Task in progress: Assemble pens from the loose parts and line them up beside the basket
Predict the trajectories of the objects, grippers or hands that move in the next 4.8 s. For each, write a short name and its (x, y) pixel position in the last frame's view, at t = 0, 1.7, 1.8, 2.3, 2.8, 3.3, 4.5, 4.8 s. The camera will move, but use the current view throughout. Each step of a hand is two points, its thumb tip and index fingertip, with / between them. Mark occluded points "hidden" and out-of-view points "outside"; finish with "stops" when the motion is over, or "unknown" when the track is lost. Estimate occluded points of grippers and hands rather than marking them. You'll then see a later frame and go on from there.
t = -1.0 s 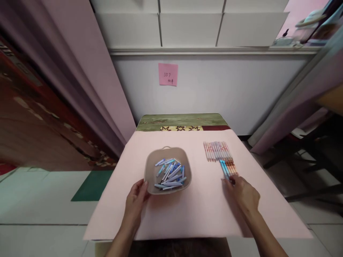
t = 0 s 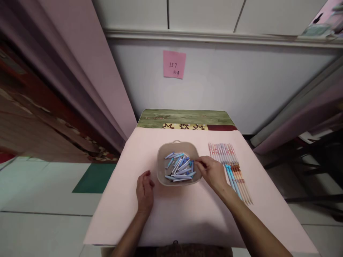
short blue pen top: (170, 163) (170, 163) (170, 163) (170, 163) (170, 163) (167, 155) (146, 182) (143, 180)
right hand: (197, 163)/(196, 162) (175, 169)/(175, 171) (174, 168)/(173, 171) (177, 157)/(177, 157) (176, 160)/(174, 161) (168, 160)/(165, 158) (177, 163)/(176, 165) (172, 164)/(171, 163)

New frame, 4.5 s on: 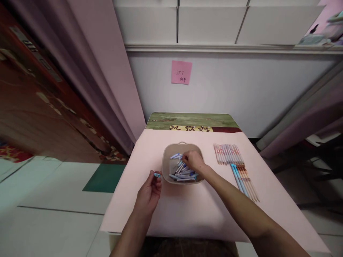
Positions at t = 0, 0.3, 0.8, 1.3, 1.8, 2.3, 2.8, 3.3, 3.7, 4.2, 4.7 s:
right hand: (185, 160)/(184, 161) (180, 160)/(178, 160) (190, 166)/(188, 167) (187, 179)/(187, 174) (186, 160)/(188, 159) (187, 168)/(187, 167) (192, 161)/(191, 163) (196, 157)/(193, 157) (190, 163)/(189, 162) (189, 163)/(186, 163) (199, 149)/(197, 149)

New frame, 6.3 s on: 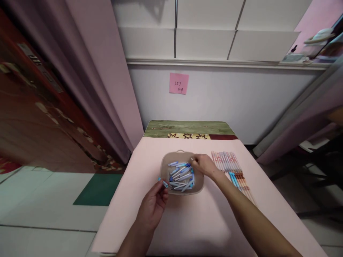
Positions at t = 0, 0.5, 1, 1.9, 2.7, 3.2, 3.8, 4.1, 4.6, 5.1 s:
short blue pen top: (163, 183) (161, 184) (160, 183) (160, 181) (173, 176) (182, 177) (166, 177) (158, 179) (155, 179) (162, 178)
left hand: (162, 182)/(163, 181) (161, 183)/(161, 182) (159, 183)/(159, 181) (159, 181)/(158, 180) (172, 175)/(173, 174) (181, 176)/(182, 176) (163, 176)/(164, 175) (156, 178)/(156, 177) (154, 178)/(153, 177) (161, 177)/(160, 177)
right hand: (195, 160)/(195, 162) (182, 183)/(183, 183) (188, 161)/(187, 163) (183, 168)/(185, 162) (188, 162)/(186, 162) (190, 180)/(187, 179) (194, 168)/(192, 168) (180, 168)/(180, 170) (167, 172)/(168, 166) (181, 166)/(180, 165)

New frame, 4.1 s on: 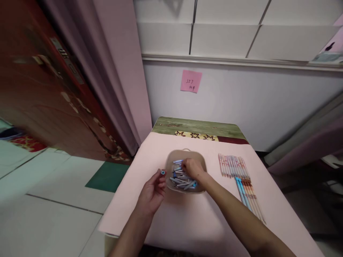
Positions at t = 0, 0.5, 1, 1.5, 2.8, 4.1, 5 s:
short blue pen top: (162, 173) (160, 173) (166, 173) (178, 174) (165, 177) (160, 177) (161, 180)
left hand: (161, 172)/(161, 171) (158, 172)/(158, 171) (165, 172)/(165, 172) (180, 174)/(180, 174) (163, 176)/(163, 175) (159, 177)/(160, 177) (159, 179)/(160, 179)
right hand: (185, 166)/(184, 167) (171, 168)/(172, 162) (185, 163)/(185, 163) (187, 178)/(184, 177) (200, 167)/(198, 167) (193, 170)/(192, 168) (194, 171)/(194, 169)

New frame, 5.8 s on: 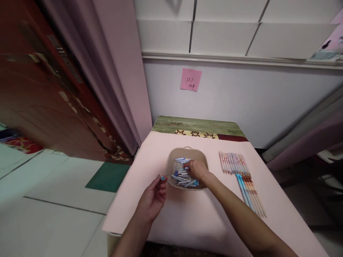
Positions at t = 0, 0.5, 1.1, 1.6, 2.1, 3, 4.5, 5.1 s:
short blue pen top: (162, 178) (163, 177) (164, 177) (163, 178) (170, 180) (172, 186) (170, 177) (177, 184)
pale lavender pen barrel: hidden hidden hidden hidden hidden hidden (196, 168) (186, 180)
left hand: (161, 178)/(162, 177) (162, 177)/(162, 176) (162, 176)/(163, 176) (161, 177)/(163, 176) (170, 180)/(170, 180) (178, 187)/(177, 191) (168, 178)/(170, 177) (178, 185)/(181, 182)
right hand: (189, 170)/(185, 169) (192, 173)/(191, 170) (184, 163)/(184, 162) (177, 167)/(176, 168) (179, 181)/(179, 182) (188, 191)/(185, 193) (195, 169)/(193, 170) (192, 184)/(191, 188)

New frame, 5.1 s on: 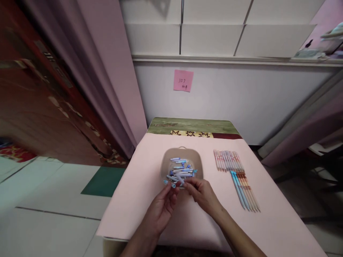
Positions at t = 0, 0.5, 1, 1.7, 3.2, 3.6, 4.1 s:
short blue pen top: (170, 183) (158, 177) (146, 175) (156, 168) (169, 189) (172, 186) (169, 181)
pale lavender pen barrel: (179, 180) (170, 182) (158, 179) (167, 171) (184, 204) (196, 184) (192, 189)
left hand: (171, 184)/(174, 182) (159, 179)/(160, 177) (146, 176)/(147, 174) (156, 168)/(157, 166) (168, 193)/(170, 187) (174, 187)/(175, 184) (174, 180)/(176, 180)
right hand: (184, 183)/(183, 187) (188, 169)/(188, 171) unknown

